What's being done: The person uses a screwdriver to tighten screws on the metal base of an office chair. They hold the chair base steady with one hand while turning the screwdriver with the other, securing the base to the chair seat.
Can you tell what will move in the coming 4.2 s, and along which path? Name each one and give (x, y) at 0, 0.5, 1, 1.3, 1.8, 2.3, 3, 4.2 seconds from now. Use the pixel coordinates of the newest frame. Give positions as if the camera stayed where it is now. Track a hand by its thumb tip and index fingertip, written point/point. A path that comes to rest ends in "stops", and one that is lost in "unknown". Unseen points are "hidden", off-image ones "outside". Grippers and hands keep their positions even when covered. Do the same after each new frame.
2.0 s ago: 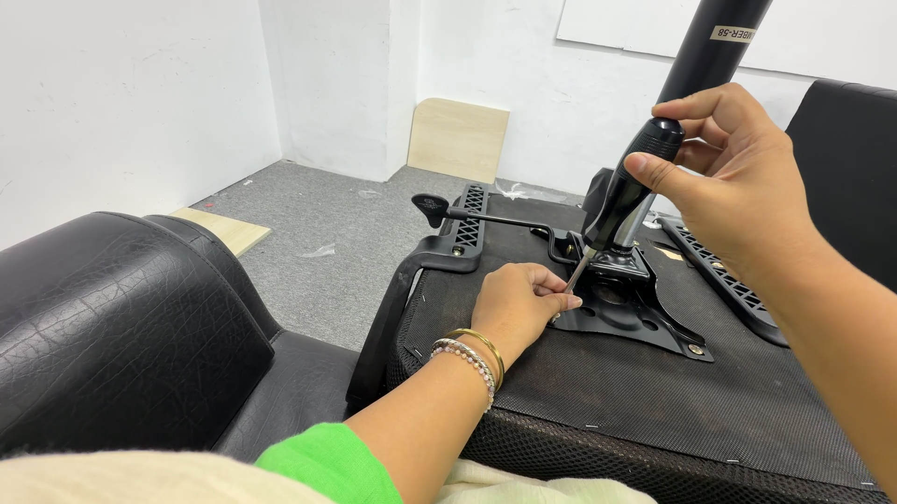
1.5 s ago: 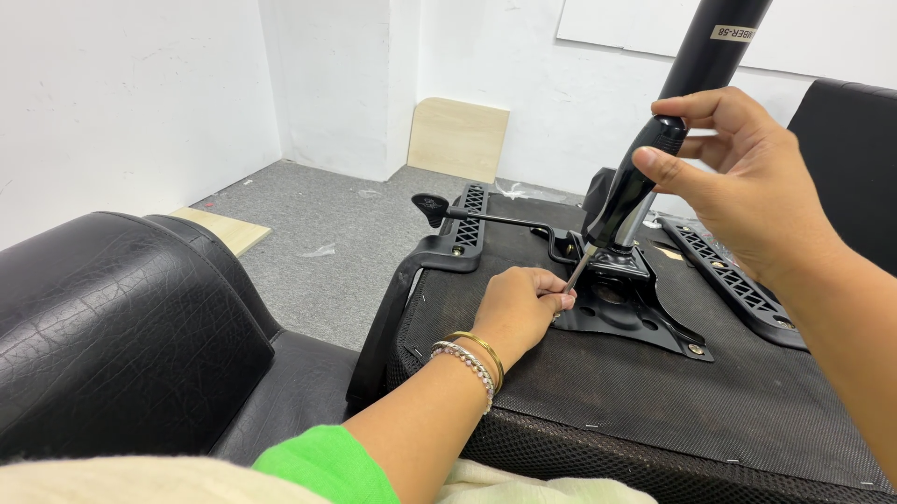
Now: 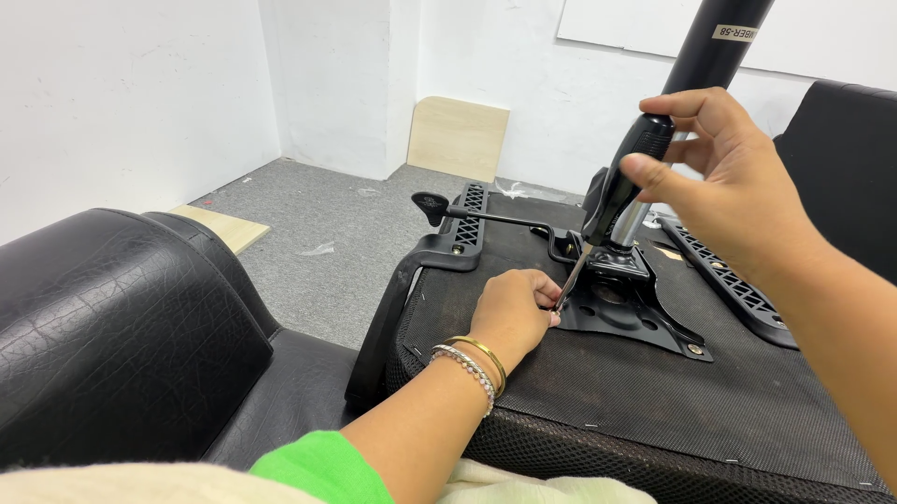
left hand: (554, 318)/(558, 300) (556, 320)/(559, 297) (557, 321)/(558, 296) (564, 315)/(561, 296) (569, 301)/(572, 298) (570, 301)/(570, 294) (571, 306)/(567, 301) (559, 323)/(558, 296)
right hand: (633, 167)/(647, 120) (645, 152)/(659, 118) (639, 149)/(654, 121) (646, 149)/(658, 121) (641, 148)/(662, 120) (653, 143)/(648, 118) (636, 147)/(649, 122) (654, 152)/(658, 114)

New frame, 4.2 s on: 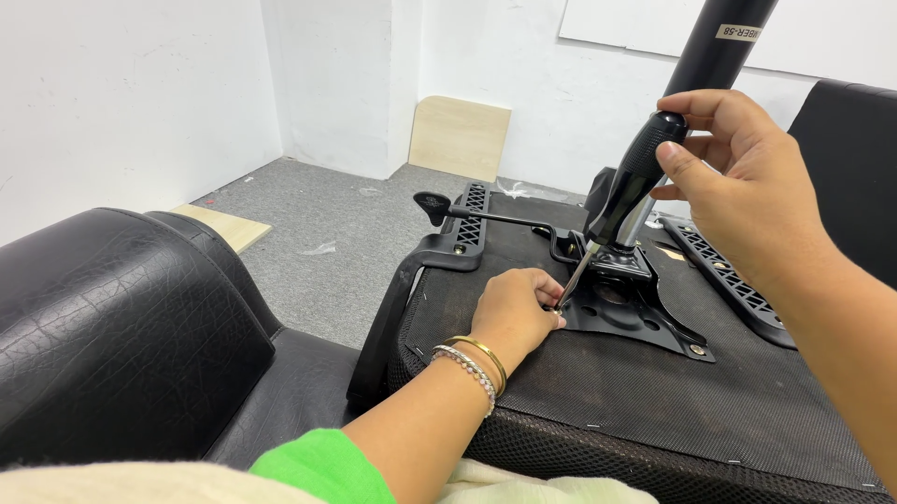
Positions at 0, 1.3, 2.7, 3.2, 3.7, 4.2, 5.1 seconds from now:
right hand: (655, 152)/(660, 113) (645, 152)/(663, 115) (654, 144)/(659, 109) (656, 142)/(659, 108) (645, 147)/(651, 126) (639, 152)/(634, 121) (662, 143)/(669, 122)

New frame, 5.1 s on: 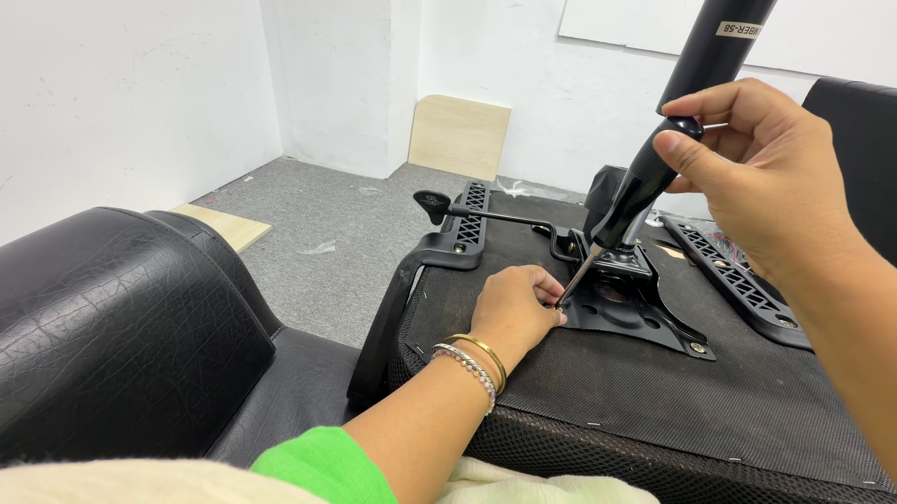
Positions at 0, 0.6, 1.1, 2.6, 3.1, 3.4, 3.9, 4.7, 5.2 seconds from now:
right hand: (664, 140)/(670, 119) (652, 151)/(663, 118) (653, 160)/(643, 130) (650, 153)/(650, 113) (636, 141)/(649, 113) (639, 141)/(638, 110) (648, 141)/(653, 107) (632, 142)/(657, 109) (636, 142)/(655, 116)

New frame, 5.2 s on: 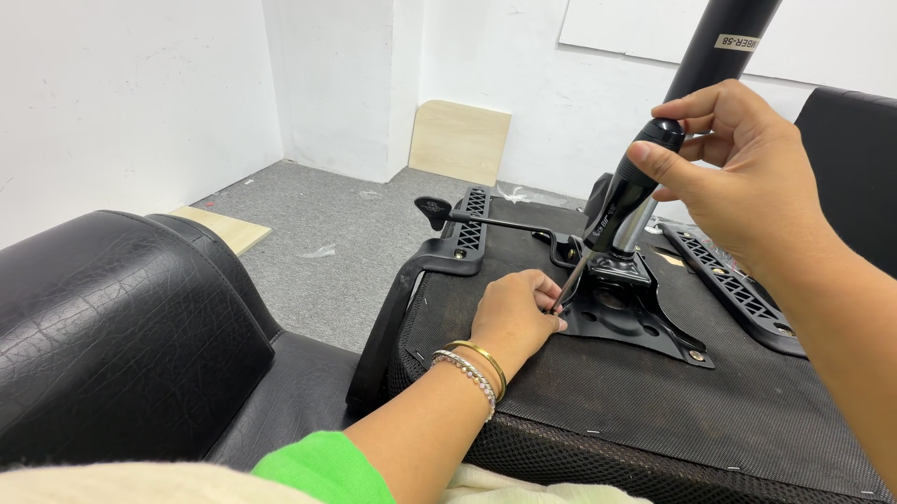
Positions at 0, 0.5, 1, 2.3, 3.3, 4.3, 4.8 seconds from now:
black-handled screwdriver: (614, 213) (600, 220) (657, 197) (693, 234) (793, 244) stops
brass screw: (556, 314) (549, 313) (549, 311) (587, 336) (594, 347) stops
left hand: (559, 324)/(556, 300) (550, 313)/(557, 298) (544, 312)/(554, 295) (592, 327)/(582, 307) (595, 352)/(586, 322) stops
right hand: (635, 149)/(654, 123) (624, 177)/(643, 133) (679, 145)/(701, 109) (720, 188)/(751, 159) (822, 184)/(840, 170) (817, 181)/(840, 174) (812, 185)/(841, 173)

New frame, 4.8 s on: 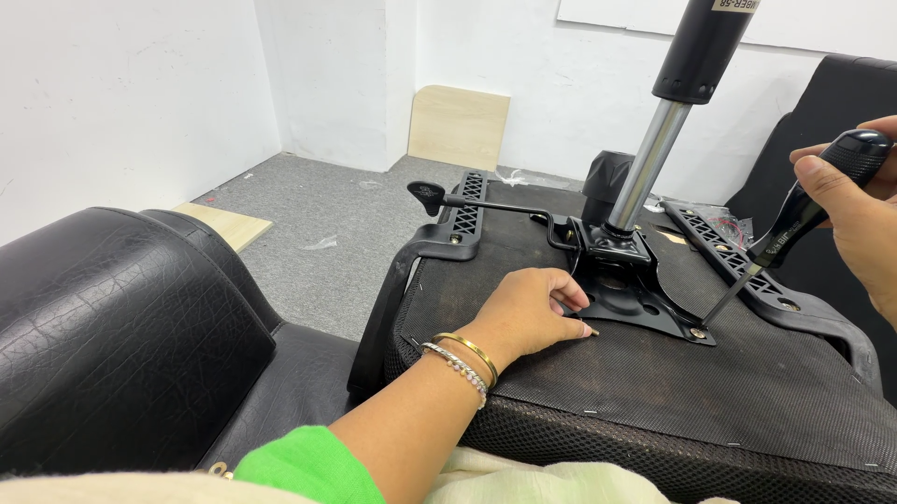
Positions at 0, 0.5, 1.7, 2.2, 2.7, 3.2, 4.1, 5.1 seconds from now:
black-handled screwdriver: (789, 225) (788, 228) (795, 231) (793, 232) (791, 234) (773, 234) stops
right hand: (812, 159)/(843, 145) (811, 161)/(844, 145) (822, 165)/(843, 152) (820, 167)/(841, 150) (820, 171)/(840, 156) (793, 174)/(827, 139) (757, 192)/(799, 161) (825, 101)/(810, 164)

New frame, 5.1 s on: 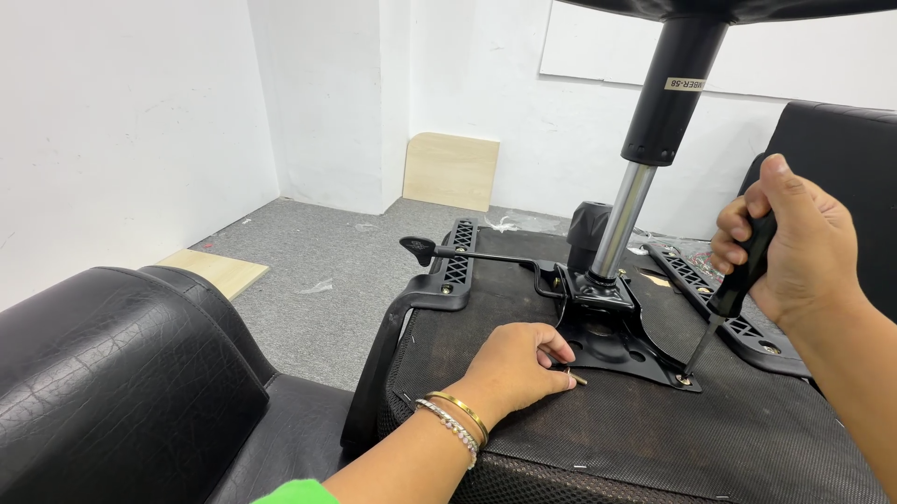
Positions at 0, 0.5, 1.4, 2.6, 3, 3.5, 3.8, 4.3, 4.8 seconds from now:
black-handled screwdriver: (737, 280) (745, 286) (741, 291) (746, 287) (750, 284) (752, 288) (756, 289) (762, 286) (760, 282)
right hand: (774, 159)/(767, 215) (791, 180)/(781, 194) (805, 175)/(784, 205) (821, 195)/(807, 196) (808, 212)/(803, 199) (812, 215)/(803, 203) (798, 210)/(802, 208) (803, 210)/(811, 207) (809, 208)/(810, 199)

